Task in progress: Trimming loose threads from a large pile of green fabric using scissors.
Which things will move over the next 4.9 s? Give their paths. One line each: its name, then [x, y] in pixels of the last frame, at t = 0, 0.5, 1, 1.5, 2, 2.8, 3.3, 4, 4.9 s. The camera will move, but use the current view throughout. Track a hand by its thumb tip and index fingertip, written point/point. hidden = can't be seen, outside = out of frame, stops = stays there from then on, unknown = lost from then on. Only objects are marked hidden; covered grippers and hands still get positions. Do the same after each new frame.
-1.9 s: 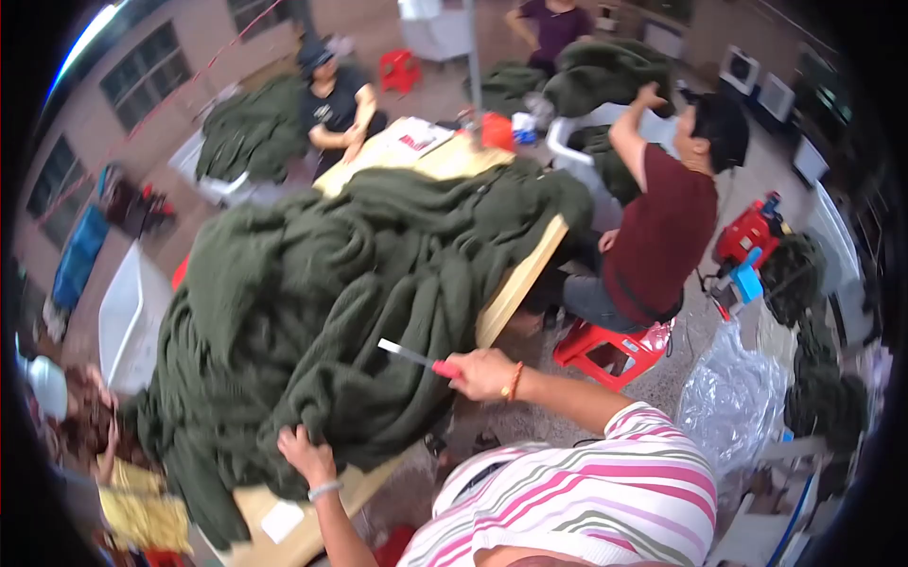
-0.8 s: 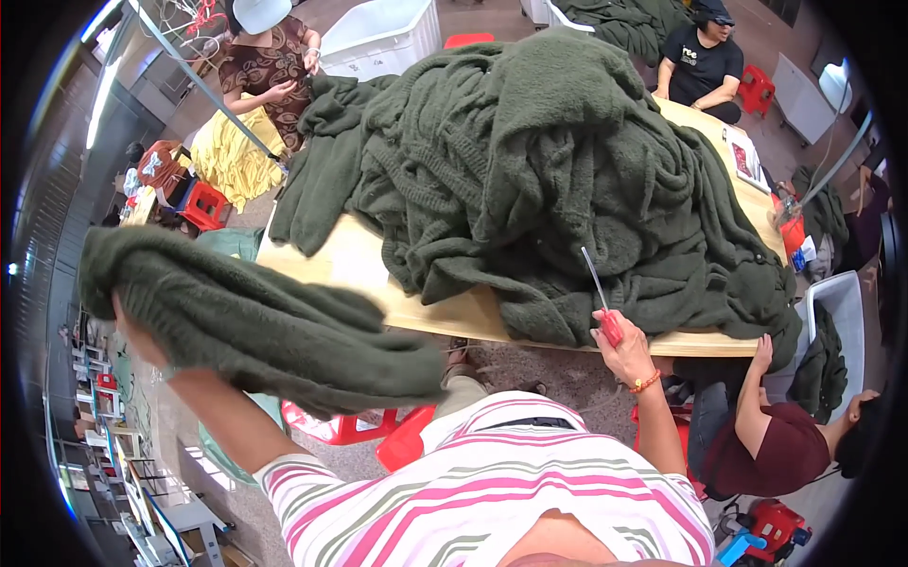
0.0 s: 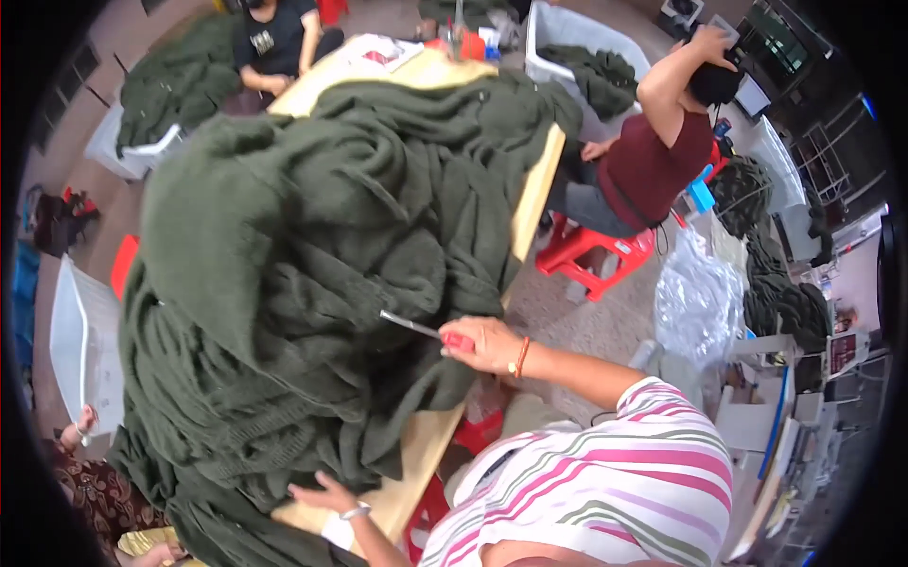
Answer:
red air blow gun: [457, 342] [471, 288] [472, 279] [483, 294] [493, 292] [467, 270] [450, 255] stops
left hand: [316, 473]/[290, 483] [393, 482]/[378, 477] [475, 479]/[470, 467] [518, 391]/[512, 389] [527, 358]/[520, 354] [471, 372]/[459, 360] [481, 416]/[465, 400] [502, 412]/[479, 392] [520, 353]/[530, 340]
right hand: [447, 353]/[444, 333] [462, 306]/[462, 300] [463, 296]/[470, 297] [472, 310]/[471, 312] [482, 314]/[471, 295] [460, 289]/[465, 297] [443, 271]/[446, 284] [441, 268]/[438, 280] [448, 269]/[449, 286]

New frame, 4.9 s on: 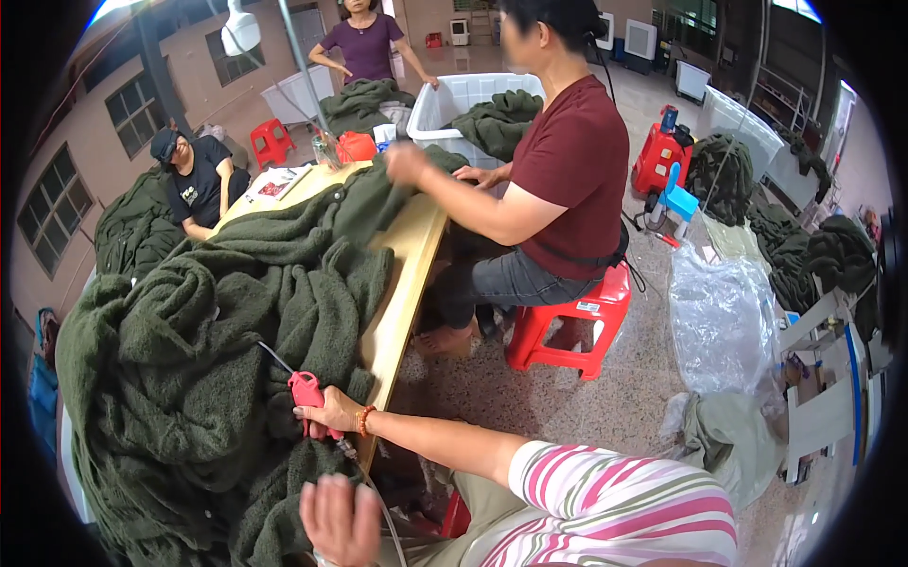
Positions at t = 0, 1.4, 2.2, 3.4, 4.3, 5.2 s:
left hand: [359, 505]/[354, 491] [269, 448]/[272, 456] [267, 450]/[271, 457] [271, 456]/[270, 458] [279, 455]/[278, 456] [278, 456]/[277, 457]

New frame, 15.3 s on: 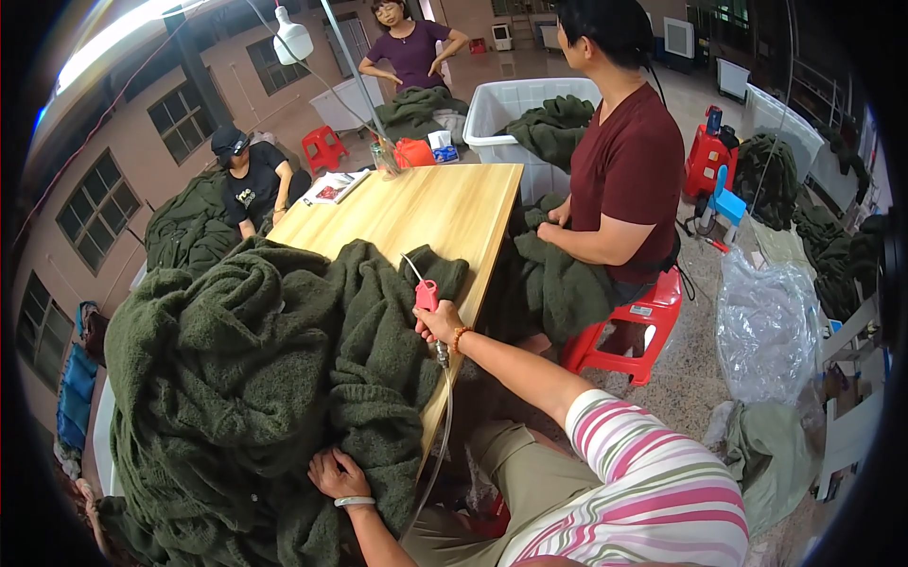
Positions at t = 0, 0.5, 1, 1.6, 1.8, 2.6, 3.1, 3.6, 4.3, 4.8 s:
red air blow gun: [426, 296] [423, 271] [390, 196] [399, 231] [397, 284] [411, 294] stops
right hand: [414, 307]/[418, 322] [411, 283]/[417, 296] [383, 212]/[386, 215] [390, 245]/[396, 252] [387, 297]/[393, 305] [398, 306]/[404, 315] stops

